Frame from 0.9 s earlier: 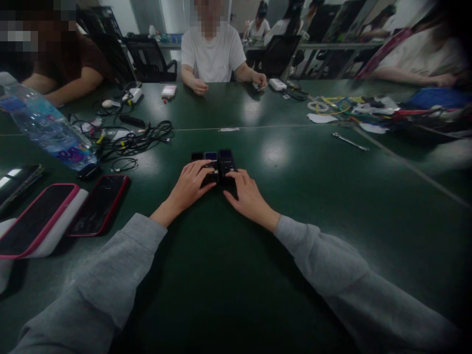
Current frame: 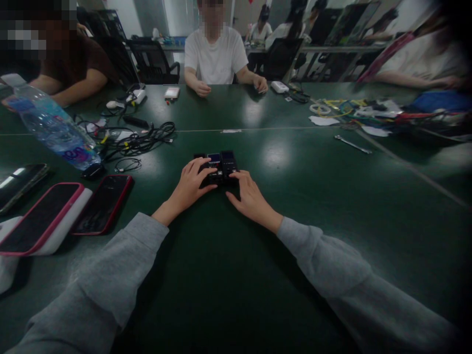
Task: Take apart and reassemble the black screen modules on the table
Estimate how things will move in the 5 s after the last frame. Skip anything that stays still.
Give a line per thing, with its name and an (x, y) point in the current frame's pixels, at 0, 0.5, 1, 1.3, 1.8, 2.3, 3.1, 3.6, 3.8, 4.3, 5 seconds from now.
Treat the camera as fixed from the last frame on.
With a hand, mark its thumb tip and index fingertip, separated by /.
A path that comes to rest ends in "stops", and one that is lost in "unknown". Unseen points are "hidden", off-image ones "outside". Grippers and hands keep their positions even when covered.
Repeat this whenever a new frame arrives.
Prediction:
black module casing with screen window: (229, 167) (229, 168) (230, 165) (238, 154) (247, 160) (242, 167) stops
left hand: (214, 185)/(216, 170) (213, 184)/(216, 173) (213, 184)/(215, 173) (213, 184)/(215, 173) (213, 184)/(215, 172) (213, 183)/(215, 172) (215, 186)/(215, 163) (213, 184)/(212, 162) (213, 183)/(212, 162) (212, 188)/(196, 151) (210, 187)/(198, 151)
right hand: (230, 193)/(230, 176) (231, 187)/(228, 177) (234, 180)/(230, 176) (240, 176)/(235, 172) (250, 173)/(244, 167) (244, 180)/(241, 175) (239, 184)/(240, 176) (239, 182)/(239, 176) (239, 182)/(239, 176) (237, 182)/(240, 171) (237, 184)/(242, 160)

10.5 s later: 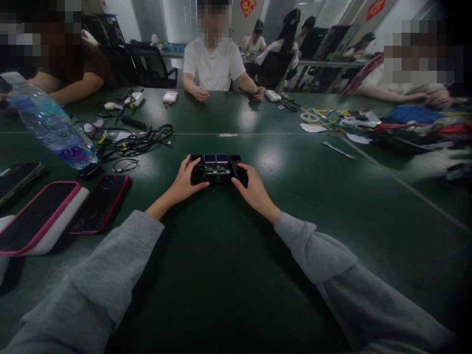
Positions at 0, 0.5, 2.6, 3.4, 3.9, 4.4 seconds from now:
green circuit board with small screen: (223, 168) (223, 168) (223, 168) (233, 171) (238, 173) (242, 171)
left hand: (208, 185)/(200, 160) (208, 185)/(200, 160) (186, 163)/(185, 159) (188, 161)/(190, 164) stops
right hand: (235, 179)/(239, 165) (250, 170)/(250, 164) (363, 206)/(394, 177) (235, 182)/(238, 174) (250, 171)/(244, 168) (240, 177)/(243, 165)

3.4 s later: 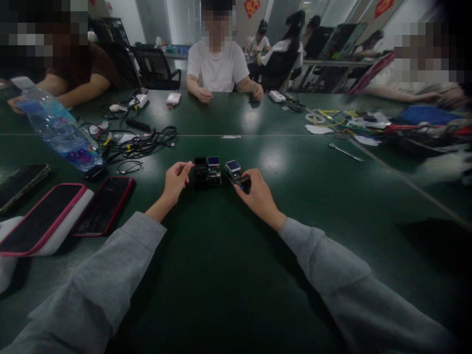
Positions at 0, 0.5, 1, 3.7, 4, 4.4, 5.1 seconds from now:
black module casing with screen window: hidden hidden hidden hidden (390, 228) (231, 217) (216, 218)
green circuit board with small screen: (237, 174) (242, 175) (245, 174) hidden (392, 220) (229, 210) (215, 211)
right hand: (238, 185)/(241, 177) (254, 174)/(248, 170) (244, 180)/(247, 168) unknown

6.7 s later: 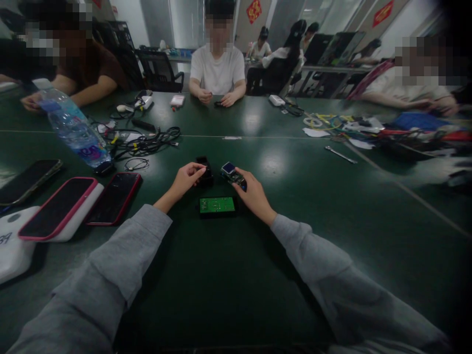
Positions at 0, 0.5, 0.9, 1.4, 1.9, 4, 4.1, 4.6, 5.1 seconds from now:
black module casing with screen window: (204, 171) (204, 171) (204, 171) (217, 170) (222, 174) (357, 206) (317, 194) (217, 174) (218, 173)
green circuit board with small screen: (233, 176) (276, 189) (329, 204) (445, 239) (445, 239) hidden hidden hidden hidden
left hand: (205, 170)/(205, 169) (193, 164)/(194, 160) (195, 171)/(195, 157) (207, 177)/(209, 170) (208, 177)/(210, 173) (207, 177)/(210, 174) (207, 177)/(210, 174) (206, 171)/(207, 160) (212, 178)/(211, 161)

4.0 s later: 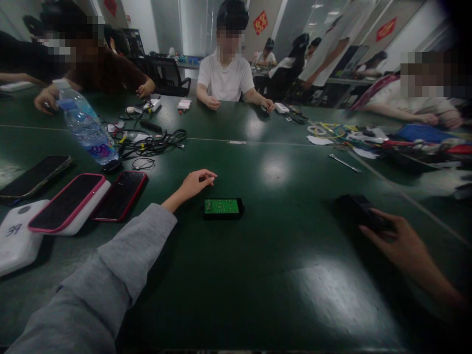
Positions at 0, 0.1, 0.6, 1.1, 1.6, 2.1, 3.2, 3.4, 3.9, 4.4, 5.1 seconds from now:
black module casing with screen window: (224, 212) (224, 212) (224, 212) (224, 212) (224, 212) (224, 212) (223, 213) (231, 223) (251, 178) (237, 178) (242, 176)
black module casing with screen window: (363, 215) (322, 201) (223, 176) (224, 176) (223, 176) (221, 175) stops
green circuit board with small screen: (222, 206) (222, 206) (222, 206) (222, 206) (222, 206) (222, 206) (221, 208) (229, 218) (255, 173) (238, 172) (244, 171)
left hand: (213, 180)/(215, 177) (213, 179)/(215, 176) (212, 173)/(213, 163) stops
right hand: (364, 229)/(369, 208) (324, 213)/(327, 195) (228, 192)/(225, 173) (232, 190)/(230, 178) (232, 189)/(229, 178) (232, 189)/(227, 175) (231, 224)/(223, 198) (241, 233)/(233, 206) (246, 183)/(257, 171) (234, 188)/(239, 169) (242, 184)/(248, 168)

